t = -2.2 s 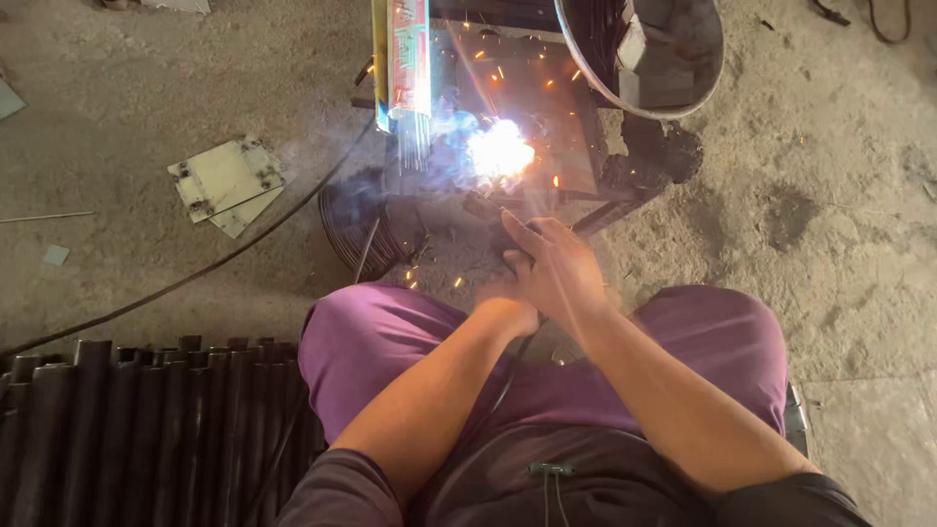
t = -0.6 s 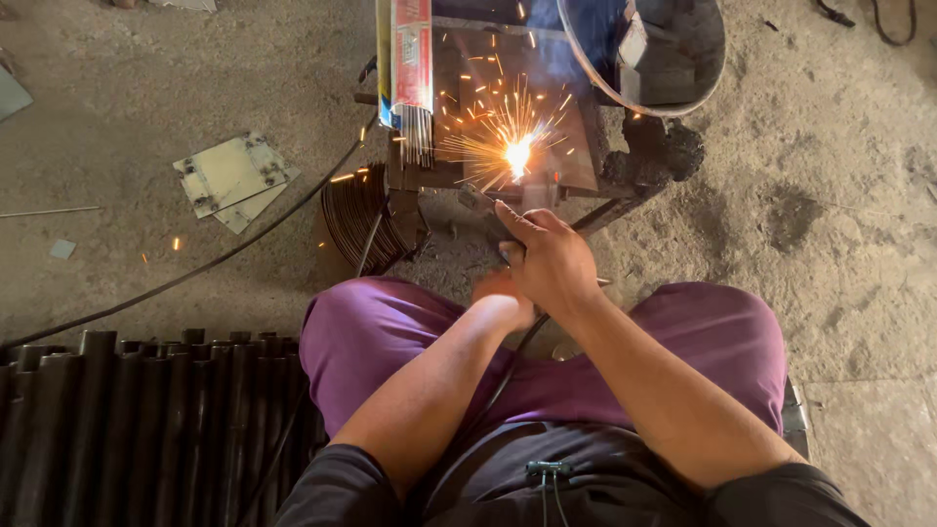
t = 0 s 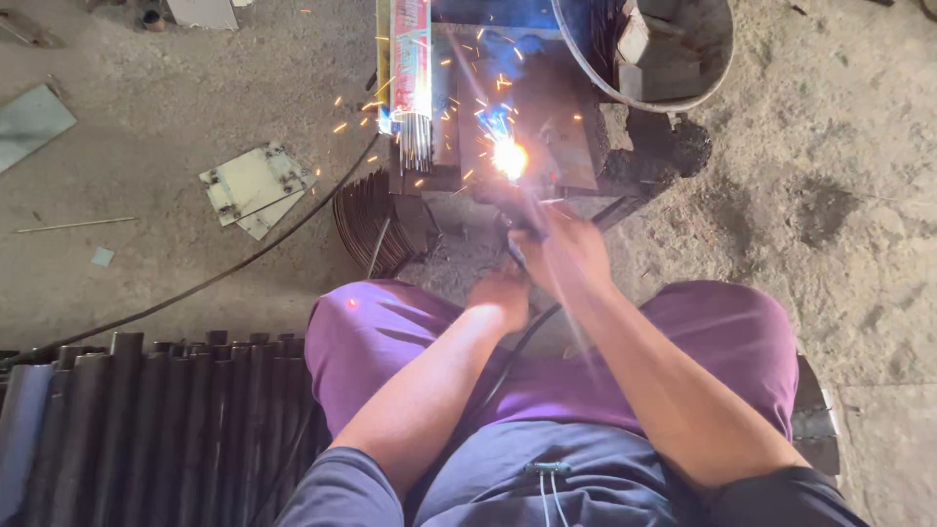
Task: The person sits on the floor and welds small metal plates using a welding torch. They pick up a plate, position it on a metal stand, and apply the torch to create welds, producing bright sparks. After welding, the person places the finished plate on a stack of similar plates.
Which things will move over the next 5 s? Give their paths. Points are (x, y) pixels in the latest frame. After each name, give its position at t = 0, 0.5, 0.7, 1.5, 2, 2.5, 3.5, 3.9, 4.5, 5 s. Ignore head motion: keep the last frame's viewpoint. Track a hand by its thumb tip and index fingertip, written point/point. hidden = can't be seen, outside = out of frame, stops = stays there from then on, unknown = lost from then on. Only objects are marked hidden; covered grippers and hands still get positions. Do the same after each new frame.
black welding electrode holder with cable: (521, 212) (655, 195) (628, 200) (619, 201) (619, 204) (613, 209) (607, 214) (629, 206) (664, 192) (597, 186)
rusty steel plate with bent tab: (524, 124) (519, 120) (521, 119) (525, 129) (518, 129) (518, 132) (520, 133) (505, 141) (486, 151) (507, 157)
left hand: (533, 313)/(528, 264) (529, 309)/(525, 269) (526, 307)/(524, 268) (518, 306)/(527, 267) (519, 307)/(512, 274) (518, 309)/(514, 277) (526, 288)/(522, 269) (489, 234)/(496, 247) (431, 233)/(460, 250) (409, 183)/(420, 208)
right hand: (525, 231)/(528, 199) (622, 208)/(661, 176) (595, 223)/(638, 178) (585, 229)/(631, 180) (584, 232)/(630, 180) (579, 235)/(628, 186) (576, 238)/(626, 187) (582, 233)/(622, 190) (648, 204)/(647, 198) (568, 226)/(609, 174)

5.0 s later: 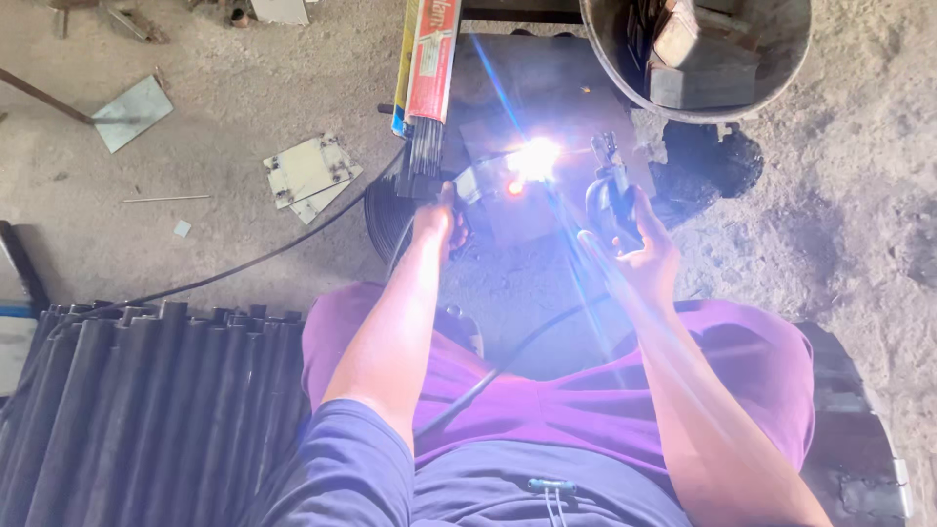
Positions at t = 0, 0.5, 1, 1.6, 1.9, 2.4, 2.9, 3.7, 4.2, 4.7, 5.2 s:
black welding electrode holder with cable: (618, 198) (611, 201) (608, 199) (610, 208) (612, 213) (615, 211) (616, 212) (879, 305) (765, 433) hidden hidden
rusty steel plate with bent tab: (545, 164) (554, 157) (556, 162) (555, 158) (550, 160) (552, 163) (550, 161) (548, 153) (601, 145) (747, 257) outside
left hand: (446, 188)/(455, 212) (444, 209)/(451, 215) (440, 206)/(449, 213) (438, 199)/(451, 216) (438, 198)/(450, 212) (441, 197)/(453, 210) (440, 201)/(439, 215) (448, 197)/(461, 214) (517, 138)/(508, 150) (674, 158)/(666, 170) outside
right hand: (584, 238)/(632, 185) (582, 235)/(632, 184) (577, 235)/(625, 181) (579, 234)/(624, 185) (579, 236)/(630, 182) (582, 239)/(622, 196) (584, 240)/(617, 196) (936, 305)/(870, 294) (794, 442)/(774, 447) outside/(868, 406) outside

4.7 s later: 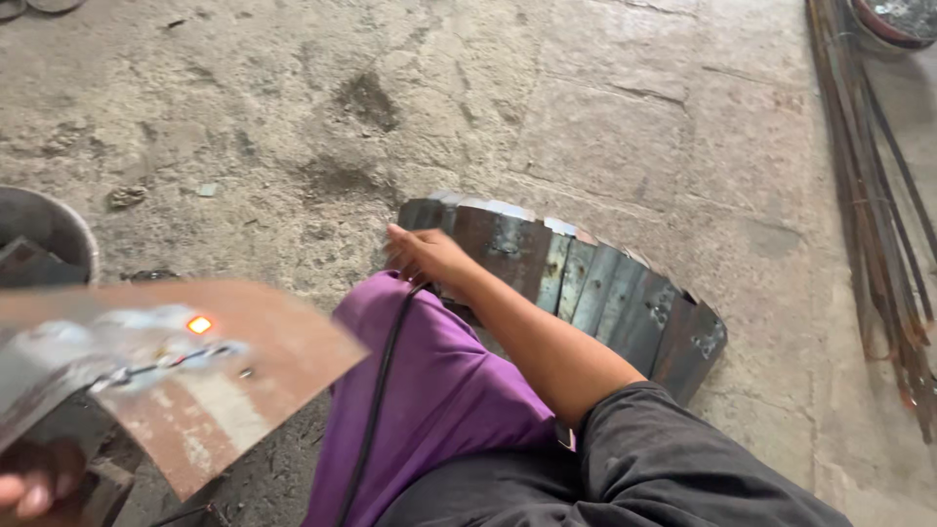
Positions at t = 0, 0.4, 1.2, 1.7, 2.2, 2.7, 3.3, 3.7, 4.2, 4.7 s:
rusty steel plate with bent tab: (183, 366) (406, 215) (537, 227) (520, 237) hidden hidden hidden hidden hidden hidden
left hand: outside/(9, 469) (204, 178)/(244, 198) (163, 357)/(193, 358) (126, 467)/(150, 457) outside outside outside outside outside outside
right hand: (396, 230)/(386, 257) (509, 210)/(483, 214) (544, 254)/(527, 254) (514, 246)/(505, 253) (338, 246)/(338, 246) outside outside outside/(258, 526) outside/(263, 524) (236, 483)/(220, 475)

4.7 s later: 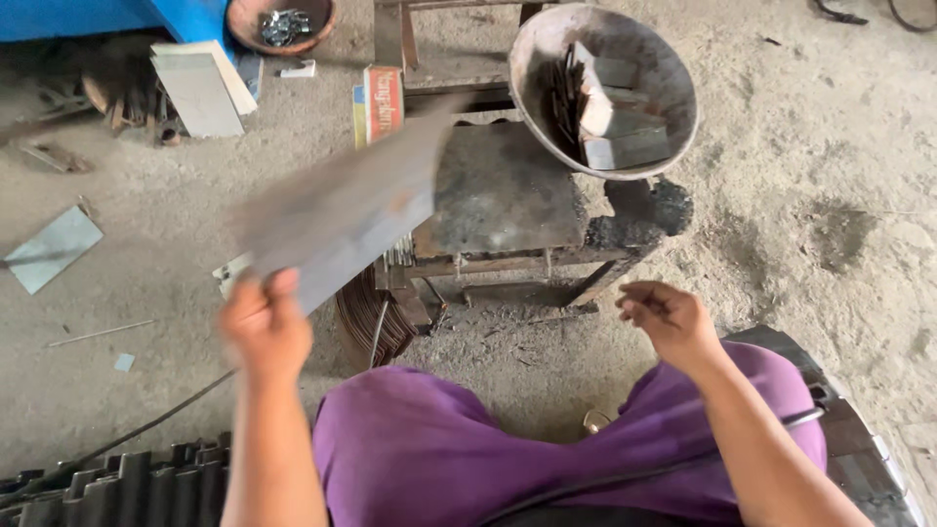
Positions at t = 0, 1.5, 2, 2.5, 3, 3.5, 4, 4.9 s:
black welding electrode holder with cable: (817, 401) (817, 401) (817, 401) (817, 401) (849, 332) (887, 248) (663, 249) (630, 256)
curved rusty steel plate: (348, 205) (489, 203) (478, 233) stops
small bent steel strip: hidden (646, 144) (547, 295) (500, 302) (494, 290) (491, 283) stops
left hand: (291, 265)/(287, 289) (483, 273)/(496, 245) (561, 335)/(560, 334) (503, 326)/(503, 318) (489, 309)/(491, 302) (486, 304)/(487, 295) (483, 299)/(482, 291) (481, 300)/(480, 291)
right hand: (630, 307)/(623, 291) (698, 146)/(722, 120) (579, 348)/(602, 285) (785, 372)/(805, 345) (790, 432)/(787, 428) (931, 235)/(915, 221) (639, 276)/(671, 237) (610, 292)/(648, 248)

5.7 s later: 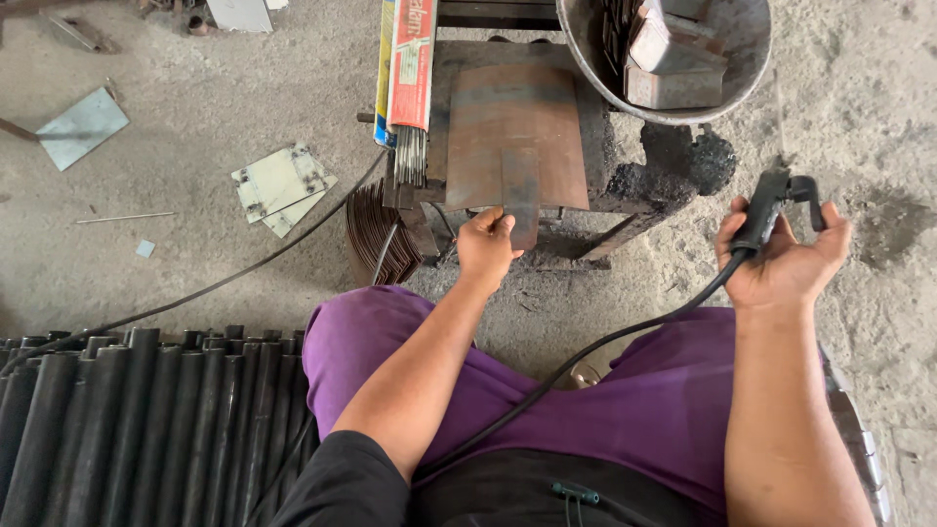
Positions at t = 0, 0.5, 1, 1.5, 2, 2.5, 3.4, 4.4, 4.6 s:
black welding electrode holder with cable: (764, 209) (652, 210) (616, 225) (616, 227) (614, 226) (618, 222) (611, 223) stops
right hand: (824, 207)/(761, 194) (610, 243)/(661, 192) (583, 260)/(632, 199) (583, 260)/(630, 202) (584, 261)/(629, 203) (584, 252)/(631, 196) (582, 245)/(626, 201) (577, 259)/(622, 205) (578, 258)/(619, 206)

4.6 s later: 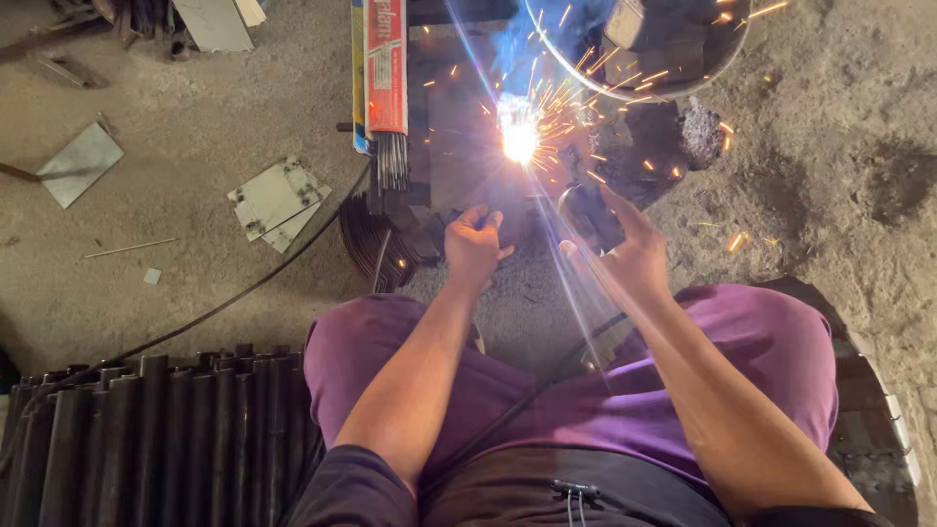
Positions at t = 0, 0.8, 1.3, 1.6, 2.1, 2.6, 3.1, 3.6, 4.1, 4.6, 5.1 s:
black welding electrode holder with cable: (590, 211) (589, 211) (632, 179) (644, 190) (455, 281) (439, 294) (439, 285) (440, 275) (440, 275) (442, 268) (449, 266)
small bent steel strip: (507, 196) (505, 196) (503, 188) (504, 185) (518, 187) (522, 189) (523, 190) (518, 183) (526, 177) (528, 182) hidden
left hand: (497, 215)/(490, 206) (496, 214)/(492, 208) (494, 213)/(498, 212) (497, 211)/(501, 213) (513, 237)/(520, 244) (514, 236)/(525, 245) (513, 235)/(523, 242) (510, 230)/(518, 236) (511, 232)/(515, 234) (498, 227)/(515, 230) (494, 228)/(514, 231)
right hand: (566, 245)/(602, 187) (562, 245)/(598, 191) (618, 201)/(623, 184) (638, 211)/(625, 186) (475, 330)/(455, 282) (452, 334)/(433, 287) (451, 323)/(434, 278) (453, 313)/(436, 267) (452, 310)/(438, 264) (456, 307)/(441, 267) (461, 311)/(446, 269)

